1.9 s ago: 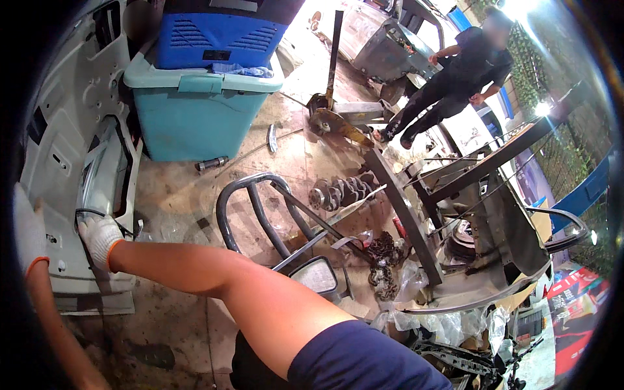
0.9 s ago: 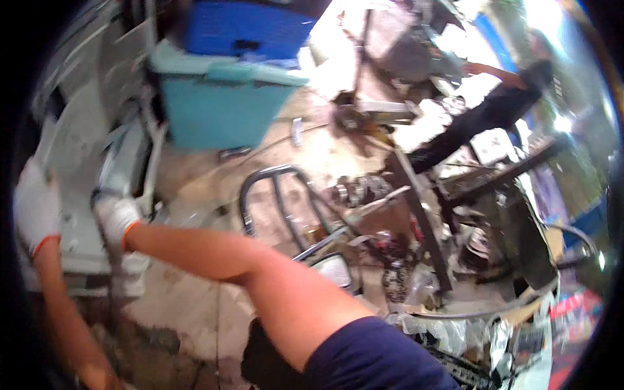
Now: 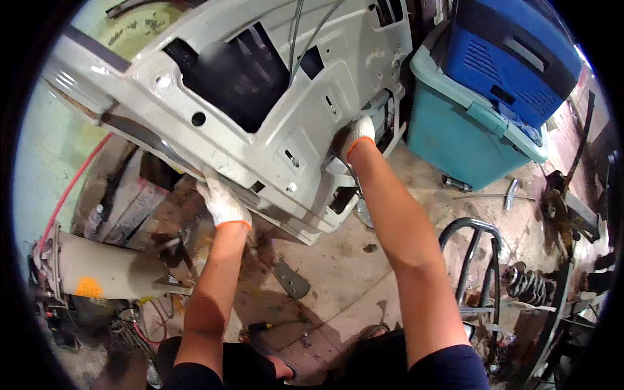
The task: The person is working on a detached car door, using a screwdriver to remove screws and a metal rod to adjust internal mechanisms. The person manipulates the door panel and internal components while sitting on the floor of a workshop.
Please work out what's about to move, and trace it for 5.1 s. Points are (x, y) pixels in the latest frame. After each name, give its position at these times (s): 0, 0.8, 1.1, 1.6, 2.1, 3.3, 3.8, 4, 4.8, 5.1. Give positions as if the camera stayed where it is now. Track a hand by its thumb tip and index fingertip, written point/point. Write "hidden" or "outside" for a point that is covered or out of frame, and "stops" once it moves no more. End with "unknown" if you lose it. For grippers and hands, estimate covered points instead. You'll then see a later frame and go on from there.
white car door: (288, 112) (284, 102) (282, 104) (274, 110) (280, 111) (276, 99) (277, 100) (271, 104) (279, 105) (277, 106)
metal window regulator with black cable: (367, 112) (363, 114) (359, 114) (357, 116) (361, 116) (348, 125) stops
left hand: (200, 169)/(205, 166) (294, 193)/(308, 170) (306, 213)/(318, 179) (308, 207)/(307, 188) (315, 208)/(326, 181) (331, 173)/(328, 170) (329, 176)/(325, 179) (327, 176)/(324, 179) (333, 175)/(329, 178) (333, 177)/(330, 179)
right hand: (353, 108)/(330, 103) (359, 114)/(322, 112) (348, 115)/(321, 109) (344, 112)/(317, 102) (349, 109)/(323, 111) (386, 164)/(386, 172) (377, 169)/(379, 178) (378, 170)/(381, 177) (391, 158)/(391, 169) (392, 163)/(391, 174)

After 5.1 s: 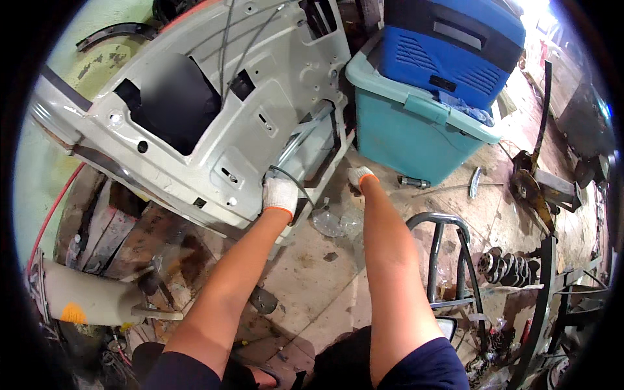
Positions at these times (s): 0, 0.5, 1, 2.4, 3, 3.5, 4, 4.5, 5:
white car door: (230, 130) (227, 130) (236, 126) (231, 125) (235, 128) (245, 120) (233, 132) (237, 130) (237, 123)
right hand: (347, 172)/(348, 182) (318, 181)/(320, 201) (329, 181)/(334, 185) (312, 209)/(315, 211) (315, 206)/(312, 212) (338, 156)/(339, 158) (341, 133)/(341, 129) (342, 139)/(340, 140) (355, 132)/(341, 139)

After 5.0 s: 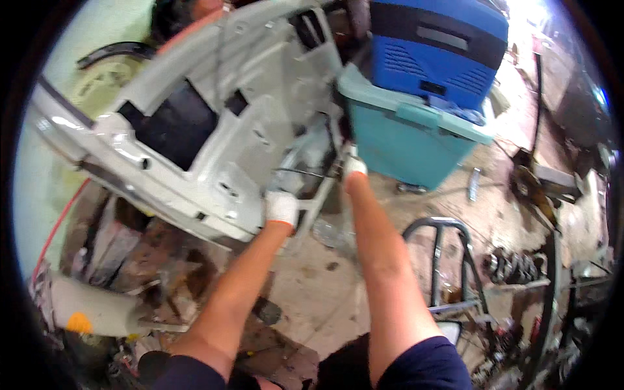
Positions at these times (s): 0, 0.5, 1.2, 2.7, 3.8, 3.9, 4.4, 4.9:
white car door: (226, 144) (250, 129) (238, 133) (252, 135) (213, 163) stops
T-handle socket wrench: hidden hidden hidden hidden (424, 223) (357, 226) (293, 219) (300, 195)
metal window regulator with black cable: (293, 158) (286, 154) (279, 156) (309, 159) (272, 164) stops
left hand: (280, 202)/(278, 204) (270, 198)/(269, 201) (273, 194)/(271, 197) (287, 197)/(286, 200) (356, 267)/(358, 259) (343, 264)/(360, 252) (268, 184)/(277, 205) (267, 170)/(274, 189)
right hand: (342, 144)/(329, 153) (336, 134)/(338, 136) (345, 143)/(343, 153) (378, 173)/(384, 179) (494, 108)/(506, 119) (451, 125)/(462, 142) (357, 247)/(355, 237) (355, 196)/(356, 196)

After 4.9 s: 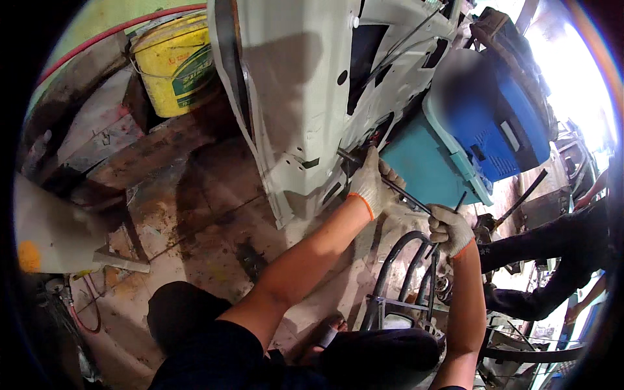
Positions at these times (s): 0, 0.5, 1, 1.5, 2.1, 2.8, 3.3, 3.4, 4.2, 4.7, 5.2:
T-handle socket wrench: (395, 185) (406, 200) (398, 196) stops
left hand: (376, 147)/(381, 169) (385, 163)/(386, 184) (396, 168)/(391, 193) (390, 167)/(383, 191) (384, 162)/(381, 189) (380, 160)/(374, 189) (377, 157)/(373, 186) (378, 156)/(374, 186) (372, 152)/(371, 184) (368, 151)/(367, 182) (364, 150)/(366, 178)
right hand: (435, 210)/(430, 208) (449, 218)/(455, 206) (444, 230)/(431, 235) (450, 222)/(424, 244) (457, 229)/(429, 260) (439, 234)/(426, 239) (432, 242)/(435, 231) (432, 243)/(434, 237) (467, 238)/(439, 260) (466, 244)/(480, 230) (444, 241)/(432, 253)

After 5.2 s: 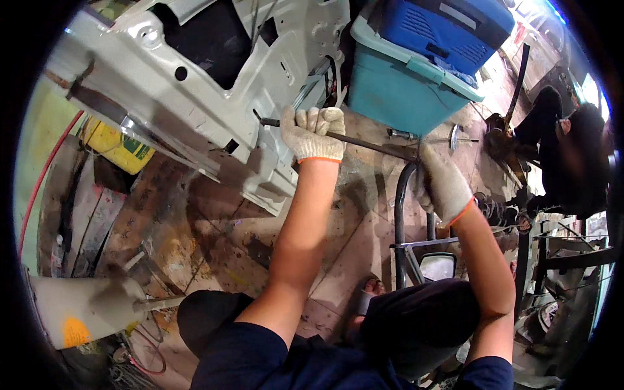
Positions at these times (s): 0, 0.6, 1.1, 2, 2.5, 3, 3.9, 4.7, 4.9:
white car door: (253, 80) (253, 80) (253, 80) (274, 77) (274, 82) (291, 68) (244, 79) (225, 86) (232, 82)
T-handle socket wrench: (341, 137) (340, 131) (341, 137) (360, 234) (355, 242) (351, 243) (346, 235) stops
metal window regulator with black cable: (308, 88) (308, 88) (308, 88) hidden hidden hidden (295, 93) (286, 96) (289, 96)
left hand: (289, 107)/(303, 132) (290, 105)/(299, 127) (308, 110)/(314, 130) (341, 228)/(352, 225) (362, 234)/(372, 233) (354, 223)/(364, 226) (211, 88)/(208, 83) (182, 116)/(183, 124) (197, 109)/(196, 115)
right hand: (423, 157)/(418, 176) (432, 154)/(426, 126) (455, 136)/(457, 131) (257, 32)/(275, 32) (267, 16)/(280, 16) (285, 10)/(297, 10) (284, 126)/(279, 121) (272, 136)/(269, 133) (268, 134)/(262, 132)

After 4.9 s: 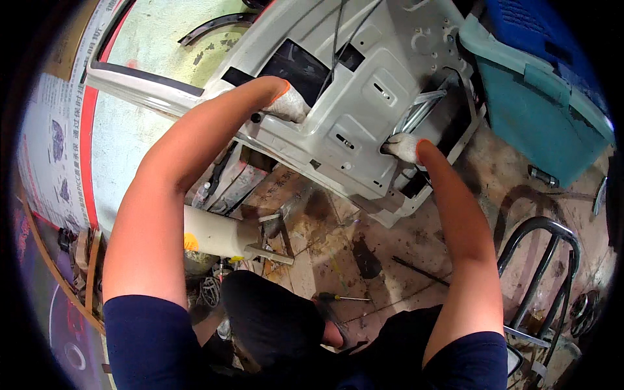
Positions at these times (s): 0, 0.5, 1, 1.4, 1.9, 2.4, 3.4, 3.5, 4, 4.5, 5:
white car door: (346, 100) (339, 102) (339, 105) (334, 107) (330, 110) (329, 108) (329, 109) (329, 108) (332, 104) (342, 102) (340, 107)
left hand: (298, 131)/(306, 132) (301, 131)/(304, 133) (284, 124)/(282, 126) (268, 126)/(272, 129) (272, 134)/(269, 134) (279, 141)/(279, 147) (271, 133)/(283, 138) (277, 137)/(288, 140) (301, 137)/(308, 134) (303, 128)/(310, 126) (291, 126)/(298, 125)
right hand: (384, 151)/(384, 147) (379, 150)/(379, 151) (381, 154)/(384, 160) (375, 158)/(376, 161) (377, 157)/(369, 156) (377, 156)/(370, 158) (375, 147)/(377, 152) (373, 147)/(375, 154) (372, 152)/(376, 153) (381, 150)/(390, 159) (378, 152)/(395, 152)

